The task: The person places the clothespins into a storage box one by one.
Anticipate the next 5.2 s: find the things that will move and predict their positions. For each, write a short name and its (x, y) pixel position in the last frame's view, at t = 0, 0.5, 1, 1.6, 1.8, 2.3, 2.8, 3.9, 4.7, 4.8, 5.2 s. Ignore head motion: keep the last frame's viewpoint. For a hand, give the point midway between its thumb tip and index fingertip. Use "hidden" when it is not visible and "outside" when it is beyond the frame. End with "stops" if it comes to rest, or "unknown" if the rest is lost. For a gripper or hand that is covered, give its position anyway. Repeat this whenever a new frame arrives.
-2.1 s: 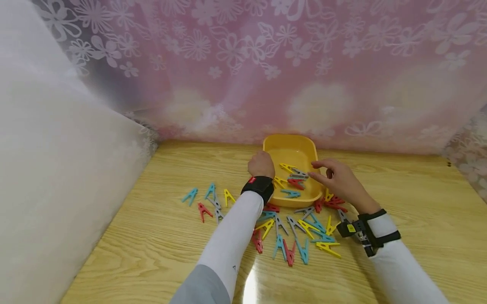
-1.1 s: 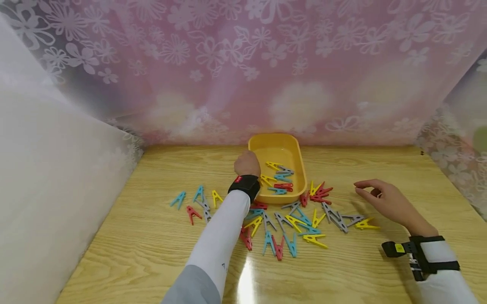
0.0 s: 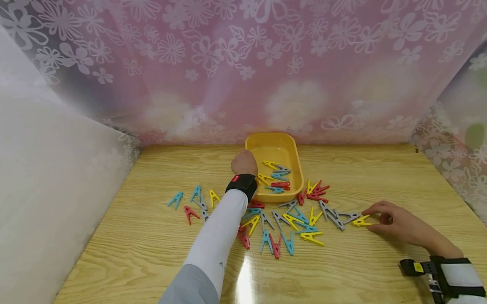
yellow clothespin: (361, 221) (359, 203) (304, 164) (279, 183) stops
gray clothespin: (350, 216) (350, 216) (350, 216) (350, 216) (350, 216) (350, 216) (350, 216) (347, 195) (279, 166) stops
right hand: (367, 220) (366, 203) (310, 167) (302, 162) (315, 168) (347, 187) (348, 210) (339, 195) (284, 169) (288, 170) (307, 173)

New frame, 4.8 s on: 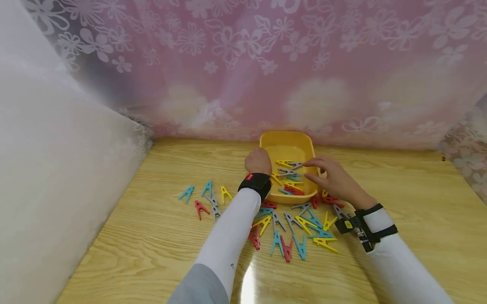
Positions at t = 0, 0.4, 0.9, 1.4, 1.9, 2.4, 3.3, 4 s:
gray clothespin: (354, 228) (354, 228) (354, 228) (355, 228) (355, 219) (360, 206) (288, 171) hidden
right hand: (306, 171) (326, 176) (349, 201) (354, 221) (351, 221) (356, 205) (308, 167) (345, 183)

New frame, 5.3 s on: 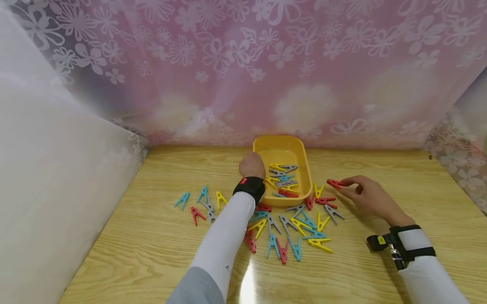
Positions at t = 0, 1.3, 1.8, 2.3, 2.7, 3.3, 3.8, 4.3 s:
red clothespin: (335, 184) (285, 173) stops
yellow clothespin: (319, 191) (319, 191) (319, 191) (326, 191) (334, 181) (308, 155) (277, 154) (277, 154)
right hand: (342, 187) (322, 178) (322, 187) (332, 192) (341, 184) (315, 161) (305, 161) (325, 171)

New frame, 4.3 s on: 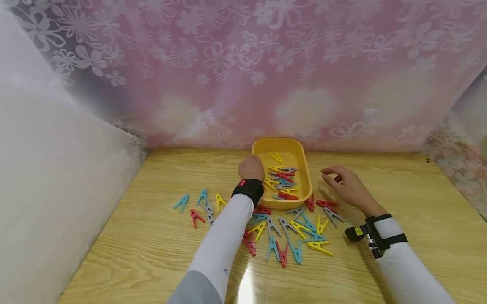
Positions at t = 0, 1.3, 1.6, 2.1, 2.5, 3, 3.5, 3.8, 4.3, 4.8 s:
red clothespin: (326, 203) (326, 203) (326, 204) (330, 203) (331, 186) (301, 159) (283, 164) stops
right hand: (325, 174) (339, 208) (338, 208) (340, 207) (341, 192) (310, 163) (314, 169) (326, 179) (339, 199) (340, 217)

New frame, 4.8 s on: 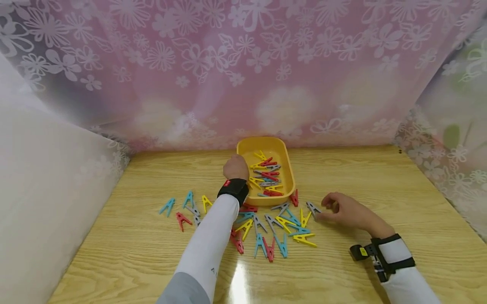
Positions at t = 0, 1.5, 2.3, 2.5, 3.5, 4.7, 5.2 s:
gray clothespin: (314, 209) (315, 184) (286, 162) (281, 163) (253, 165) stops
right hand: (322, 210) (323, 191) (293, 167) (283, 164) (308, 191) (311, 214) (320, 219)

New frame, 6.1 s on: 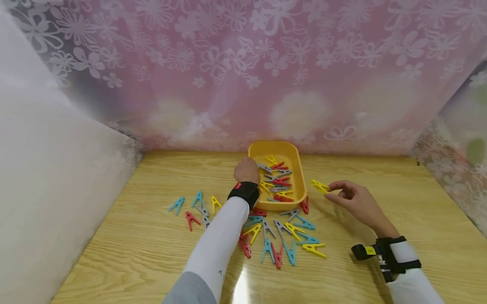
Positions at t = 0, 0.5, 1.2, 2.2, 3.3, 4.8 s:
yellow clothespin: (320, 187) (293, 157) (278, 168) stops
red clothespin: (305, 205) (305, 205) (305, 205) (305, 207) (311, 201) (279, 172)
right hand: (330, 192) (304, 162) (309, 187) (304, 196) (312, 202) (292, 157)

